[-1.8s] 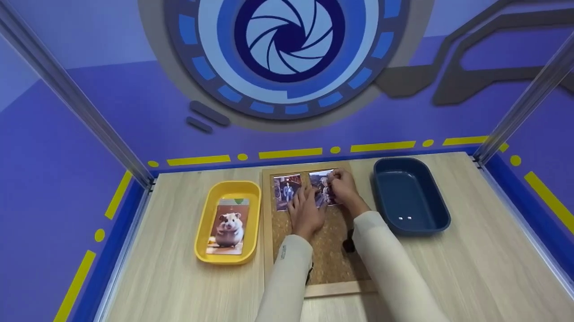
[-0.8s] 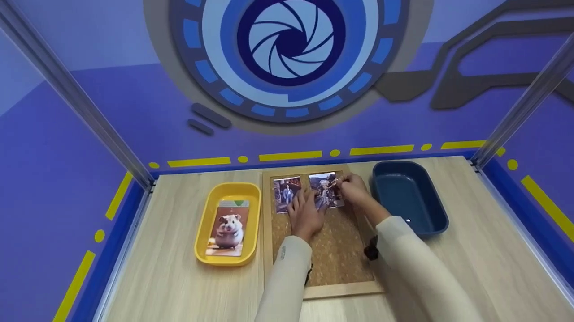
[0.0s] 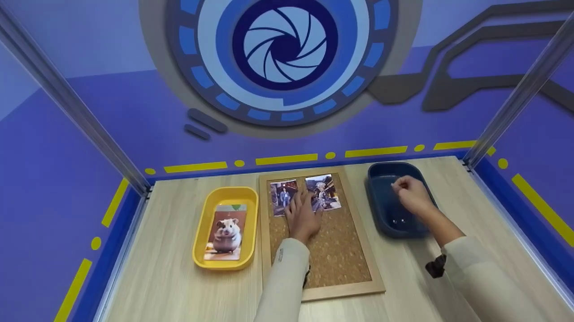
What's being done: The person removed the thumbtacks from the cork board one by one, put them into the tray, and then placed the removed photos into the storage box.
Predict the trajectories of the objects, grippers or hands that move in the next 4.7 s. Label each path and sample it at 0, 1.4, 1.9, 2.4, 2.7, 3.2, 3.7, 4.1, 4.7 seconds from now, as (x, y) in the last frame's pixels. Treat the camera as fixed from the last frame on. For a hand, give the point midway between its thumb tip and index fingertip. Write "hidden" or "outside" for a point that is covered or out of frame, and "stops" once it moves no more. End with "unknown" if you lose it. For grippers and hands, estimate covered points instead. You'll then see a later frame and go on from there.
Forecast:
small silver thumbtack: (393, 185) hidden hidden hidden hidden hidden (399, 217) stops
right hand: (396, 190) (408, 219) (409, 219) (400, 208) (391, 193) (354, 193) (336, 196) stops

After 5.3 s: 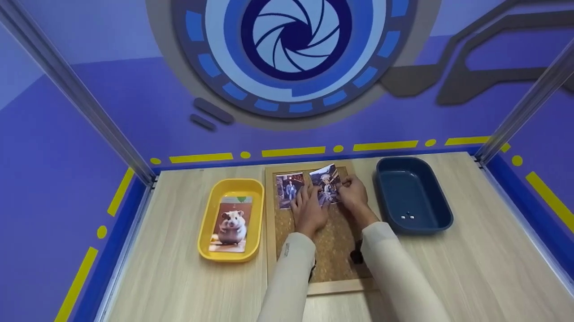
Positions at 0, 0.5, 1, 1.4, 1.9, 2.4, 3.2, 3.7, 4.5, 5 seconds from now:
left hand: (327, 196) (326, 196) (327, 197) (328, 202) (322, 199) (297, 211) (218, 235) stops

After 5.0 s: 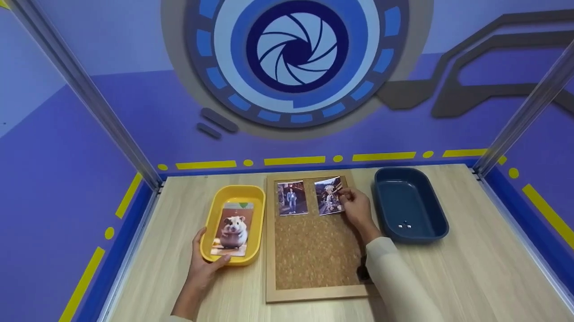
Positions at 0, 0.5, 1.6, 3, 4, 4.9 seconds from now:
photo of a white-haired figure: (330, 196) (330, 196) (333, 194) (316, 191) (302, 197) (282, 206)
right hand: (343, 198) (344, 198) (346, 197) (331, 199) (318, 205) (293, 213)

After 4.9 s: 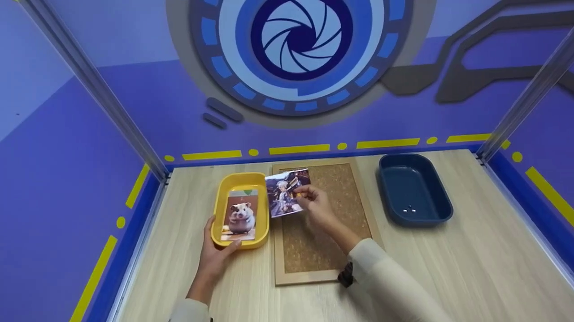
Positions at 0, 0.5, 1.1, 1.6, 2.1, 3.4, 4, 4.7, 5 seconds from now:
photo of a white-haired figure: (289, 192) (261, 198) (240, 205) (240, 209) (239, 212) stops
left hand: (231, 229) (231, 230) (230, 229) (230, 229) (230, 229) (230, 227) (223, 226) (215, 231) (207, 234)
right hand: (300, 199) (277, 204) (253, 210) (251, 213) (254, 216) (254, 209) (289, 199) (321, 211) (327, 213)

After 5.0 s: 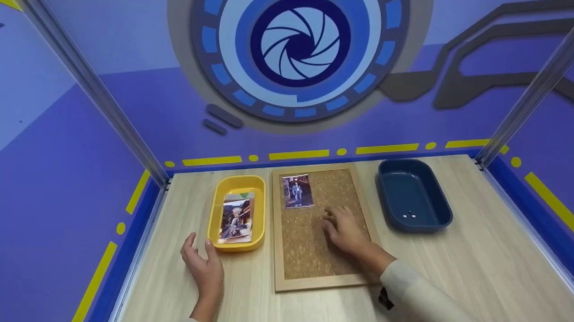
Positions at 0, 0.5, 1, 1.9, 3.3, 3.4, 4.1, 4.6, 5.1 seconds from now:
left hand: (207, 240) (267, 228) (297, 214) (292, 202) stops
right hand: (327, 219) (326, 219) (326, 218) (318, 210) (303, 191) (302, 189) (299, 182) stops

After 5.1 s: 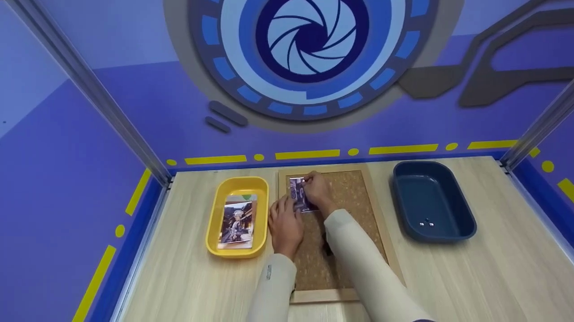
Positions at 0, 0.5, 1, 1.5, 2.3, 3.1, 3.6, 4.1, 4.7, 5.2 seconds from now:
small silver thumbtack: hidden hidden hidden hidden hidden (309, 185) (328, 181) (363, 176) (404, 182) (426, 199)
right hand: (307, 184) (307, 184) (307, 184) (308, 184) (308, 184) (316, 188) (332, 185) (367, 182) (408, 187) (429, 204)

